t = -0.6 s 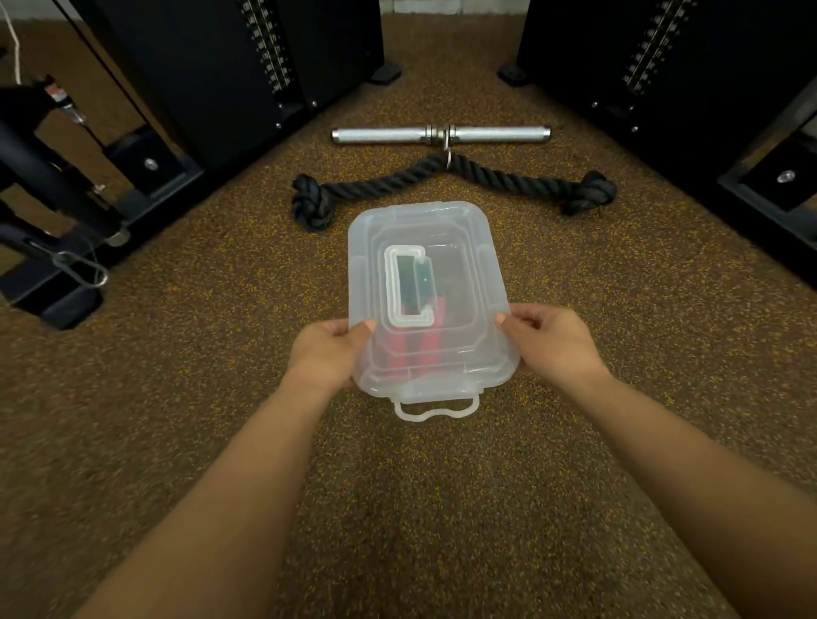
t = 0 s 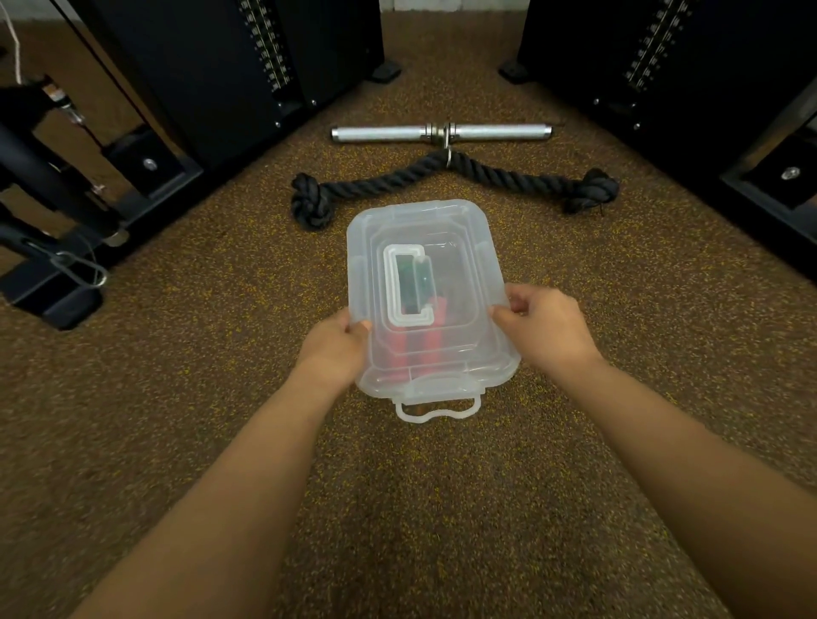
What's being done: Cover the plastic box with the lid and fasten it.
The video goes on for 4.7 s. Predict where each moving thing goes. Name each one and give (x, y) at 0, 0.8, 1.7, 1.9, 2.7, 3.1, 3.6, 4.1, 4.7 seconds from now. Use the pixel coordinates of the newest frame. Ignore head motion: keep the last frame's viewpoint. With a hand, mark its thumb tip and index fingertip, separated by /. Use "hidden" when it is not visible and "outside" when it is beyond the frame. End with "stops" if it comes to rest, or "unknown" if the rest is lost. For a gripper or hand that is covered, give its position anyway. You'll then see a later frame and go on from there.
clear plastic lid with white handle: (430, 297) (440, 335) (440, 337) (441, 336) (437, 334) (437, 334) (443, 340) stops
clear plastic box with latches: (431, 322) (442, 356) (442, 358) (443, 358) (439, 356) (438, 354) (444, 362) stops
left hand: (364, 317)/(372, 311) (375, 361)/(363, 370) (439, 445)/(432, 354) (443, 444)/(434, 350) (445, 454)/(390, 343) (448, 369)/(393, 285) (411, 217)/(387, 239) (424, 222)/(392, 240) (427, 238)/(415, 226)
right hand: (496, 305)/(490, 308) (509, 349)/(498, 351) (479, 470)/(474, 393) (478, 465)/(469, 405) (447, 368)/(437, 355) (426, 285)/(427, 260) (445, 215)/(459, 233) (428, 230)/(443, 238) (434, 240)/(441, 226)

